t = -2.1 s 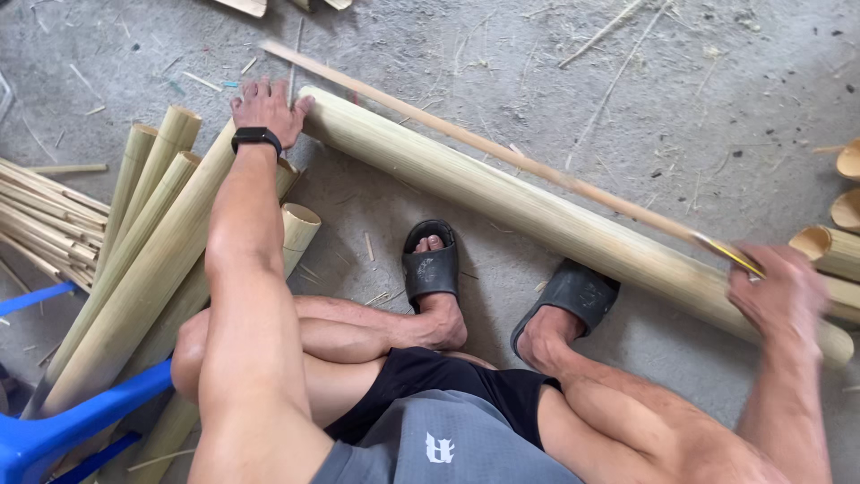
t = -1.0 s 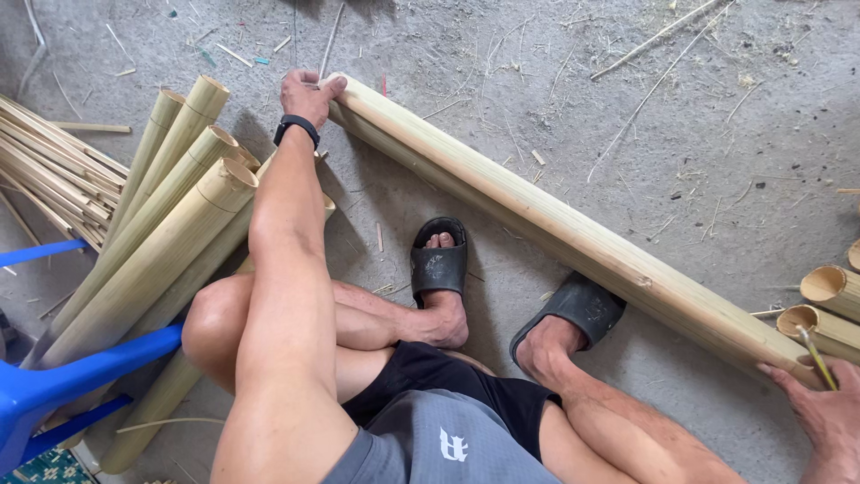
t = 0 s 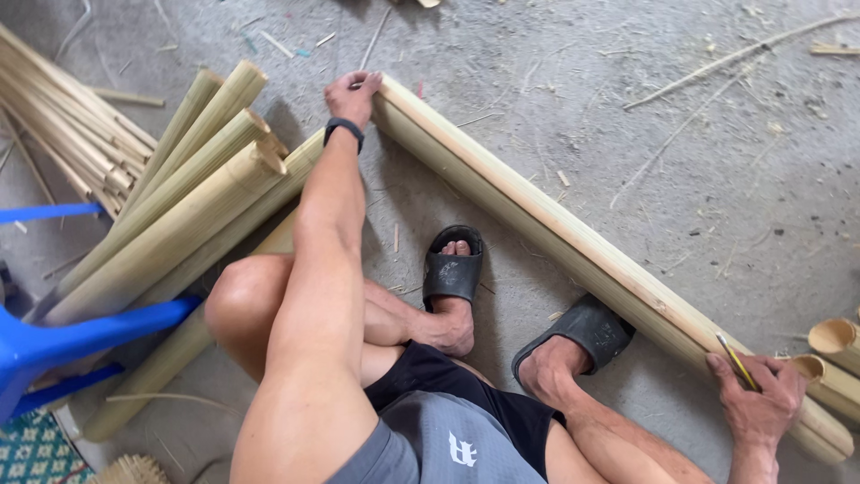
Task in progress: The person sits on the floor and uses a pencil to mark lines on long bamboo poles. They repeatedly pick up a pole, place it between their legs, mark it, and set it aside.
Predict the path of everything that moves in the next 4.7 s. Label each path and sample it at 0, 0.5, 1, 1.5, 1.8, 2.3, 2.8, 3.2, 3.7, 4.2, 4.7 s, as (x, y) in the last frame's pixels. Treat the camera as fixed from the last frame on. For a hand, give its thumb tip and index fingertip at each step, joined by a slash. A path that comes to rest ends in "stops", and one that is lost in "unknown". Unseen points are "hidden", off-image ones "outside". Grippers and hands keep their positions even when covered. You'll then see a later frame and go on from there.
thin flat bamboo strip: (585, 249) (559, 237) (555, 219) (469, 142) (470, 158) (479, 165) (480, 162) (574, 131) (571, 140) stops
yellow and black pencil: (738, 363) (712, 364) (711, 344) (804, 388) (717, 331) (699, 317) (696, 314) (691, 324) stops
long bamboo pole: (591, 259) (571, 243) (570, 230) (427, 137) (428, 144) (438, 149) (439, 146) (450, 150) (443, 150) (444, 148) (449, 145)
left hand: (378, 75)/(369, 77) (597, 301)/(637, 251) (656, 292)/(661, 271) (476, 192)/(515, 172) (464, 206)/(510, 168) (465, 209)/(512, 170) (462, 210)/(508, 171) (556, 211)/(580, 179) (548, 273)/(594, 240) (550, 274)/(591, 237) (558, 273)/(591, 236)
right hand: (711, 365)/(735, 364) (688, 361)/(712, 353) (693, 346)/(712, 338) (784, 355)/(740, 333) (682, 294)/(671, 297) (656, 295)/(661, 301) (652, 292)/(659, 299) (652, 291)/(658, 297) (646, 293)/(653, 300) (644, 297)/(653, 305) (644, 301)/(654, 308)

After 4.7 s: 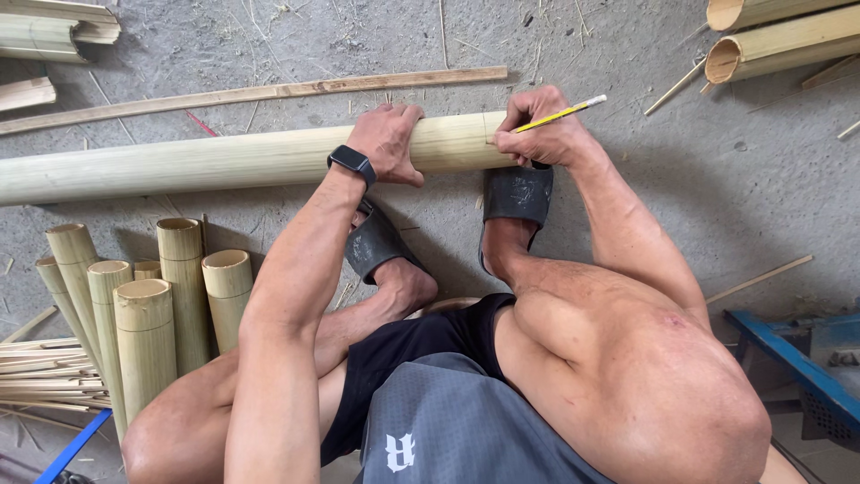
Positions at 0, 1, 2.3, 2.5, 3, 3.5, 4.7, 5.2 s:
yellow and black pencil: (548, 118) (552, 123) (553, 119) (552, 121) (550, 123) (552, 123) (642, 130) (662, 116)
long bamboo pole: (228, 160) (233, 146) (228, 139) (225, 141) (221, 138) (218, 137) (232, 175) (59, 344)
left hand: (417, 178)/(414, 118) (425, 172)/(421, 110) (426, 171)/(428, 105) (424, 170)/(422, 109) (424, 168)/(420, 116) (427, 170)/(425, 107) (368, 156)/(388, 88) (253, 191)/(196, 117)
right hand: (499, 137)/(511, 137) (500, 136)/(514, 138) (500, 125)/(512, 128) (499, 136)/(508, 137) (495, 131)/(509, 134) (495, 130)/(507, 133) (600, 72)/(604, 82) (601, 56)/(600, 65)

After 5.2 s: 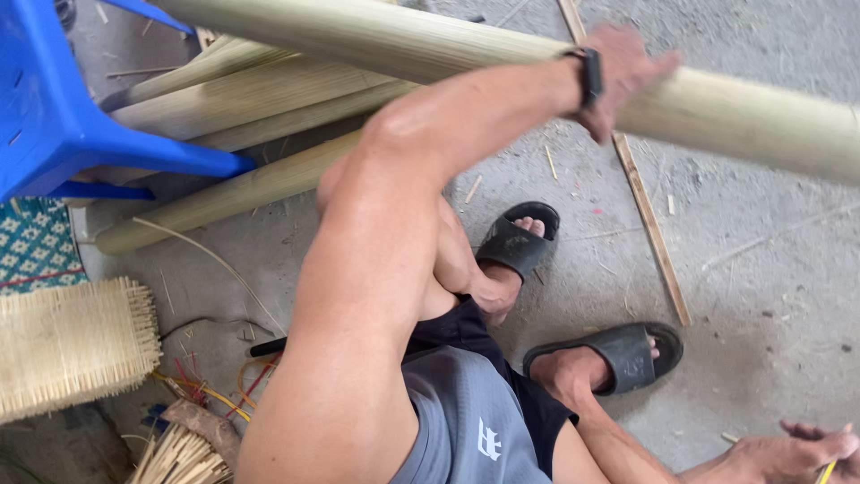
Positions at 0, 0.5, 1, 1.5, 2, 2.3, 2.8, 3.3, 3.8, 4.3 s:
yellow and black pencil: (828, 472) (776, 446) outside (782, 432) (741, 354) (736, 388) outside outside outside outside
long bamboo pole: (497, 60) (276, 10) outside stops
left hand: (595, 135)/(667, 59) (291, 22)/outside outside (670, 185)/(699, 170) (777, 321)/(733, 308) (801, 379)/(754, 387) (793, 417)/outside (724, 313)/(807, 264) (684, 267)/(750, 239) (784, 154)/(777, 135)
right hand: (854, 400)/(841, 400) (798, 401)/(796, 407) outside/(825, 457) outside (771, 389)/(787, 402) (749, 386)/(775, 410) outside outside outside/(855, 426) outside

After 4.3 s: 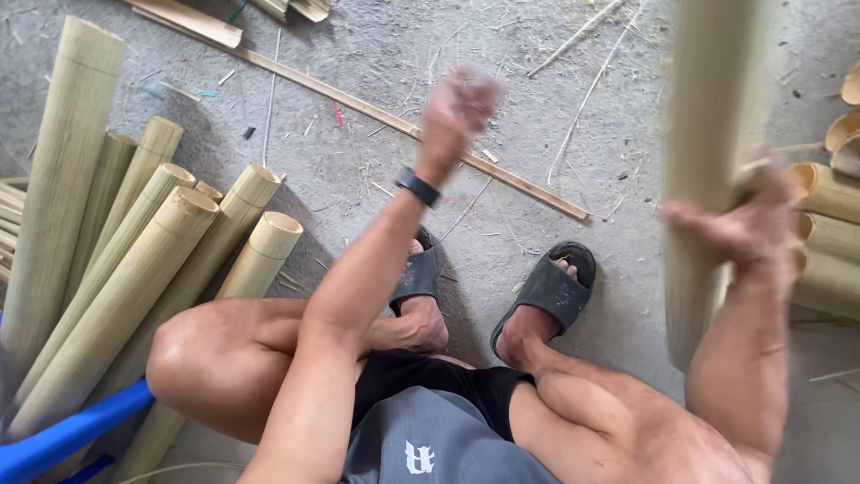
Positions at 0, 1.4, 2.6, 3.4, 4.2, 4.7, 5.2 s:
thin flat bamboo strip: (356, 104) (489, 194) (494, 199) (492, 202) (381, 140) (391, 149) (397, 148)
yellow and black pencil: (755, 168) (733, 321) (639, 298) (624, 297) (676, 268) (635, 267) (628, 267)
long bamboo pole: (709, 148) (494, 211) (499, 214) (507, 217) (381, 148) (398, 158) (402, 158)
left hand: (478, 80)/(483, 69) (297, 102)/(270, 80) (289, 96)/(268, 89) (609, 262)/(615, 238) (434, 211)/(468, 177) (430, 216)/(470, 174) (436, 209)/(471, 175)
right hand: (672, 200)/(725, 158) (701, 328)/(723, 322) (636, 306)/(660, 264) (626, 299)/(646, 259) (659, 237)/(615, 250) (589, 254)/(598, 256) (586, 252)/(596, 253)

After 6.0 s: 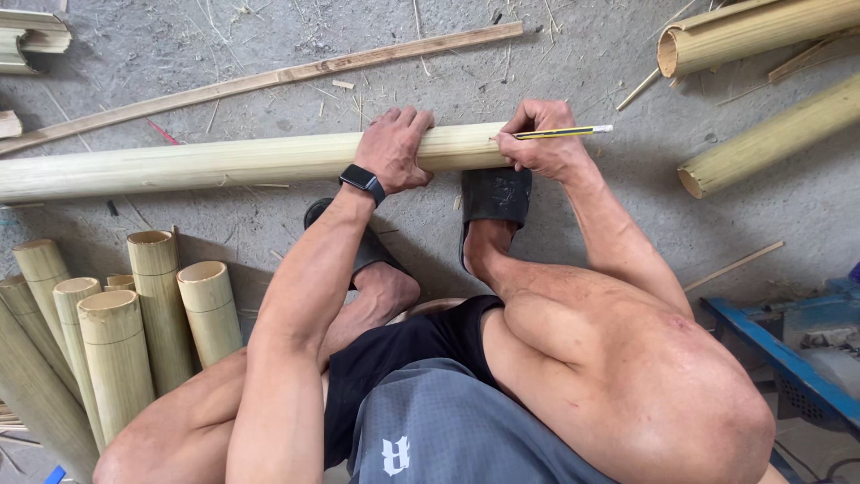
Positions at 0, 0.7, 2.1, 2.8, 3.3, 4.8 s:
long bamboo pole: (249, 161) (250, 158) (248, 164) (247, 170) (247, 172) (241, 181)

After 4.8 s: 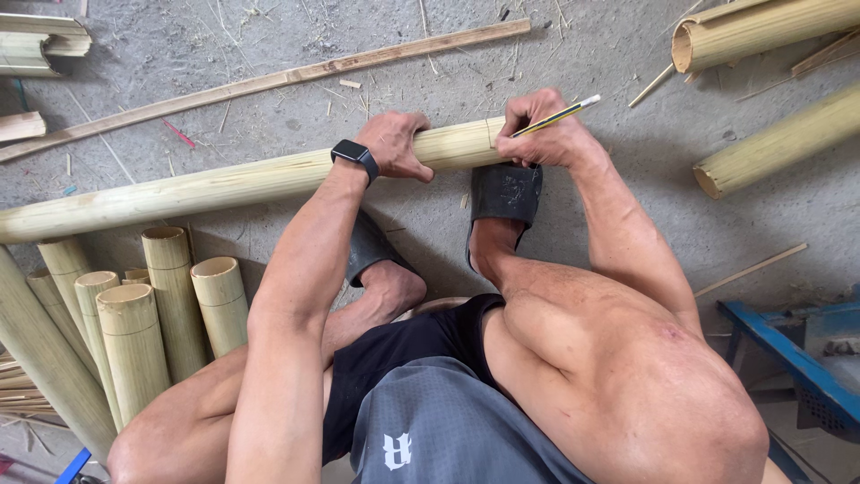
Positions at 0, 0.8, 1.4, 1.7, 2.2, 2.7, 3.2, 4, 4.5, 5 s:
thin flat bamboo strip: (262, 82) (262, 82) (262, 82) (262, 82) (262, 82) (262, 82) (262, 82) (262, 82) (262, 82) (220, 126)
yellow and black pencil: (547, 121) (556, 115) (574, 117) (644, 147) (668, 135) (623, 143) (763, 39) (595, 113) (476, 188) (429, 73)
long bamboo pole: (249, 181) (255, 176) (247, 178) (215, 205) outside (19, 461) hidden hidden outside outside
long bamboo pole: hidden hidden hidden hidden hidden hidden hidden outside (681, 2) (489, 155)
left hand: (425, 174)/(423, 131) (428, 174)/(426, 125) (426, 173)/(422, 126) (455, 180)/(454, 118) (294, 142)/(251, 85) (74, 302)/(27, 305) (123, 203)/(78, 173) (482, 87)/(462, 27) (413, 178)/(409, 126) (303, 210)/(296, 168)
right hand: (501, 141)/(510, 141) (506, 132)/(518, 133) (510, 119)/(517, 122) (590, 98)/(592, 106) (630, 69)/(617, 84) (582, 99)/(584, 103) (717, 19)/(703, 15) (539, 131)/(526, 126) (475, 197)/(477, 186) (446, 90)/(444, 64)

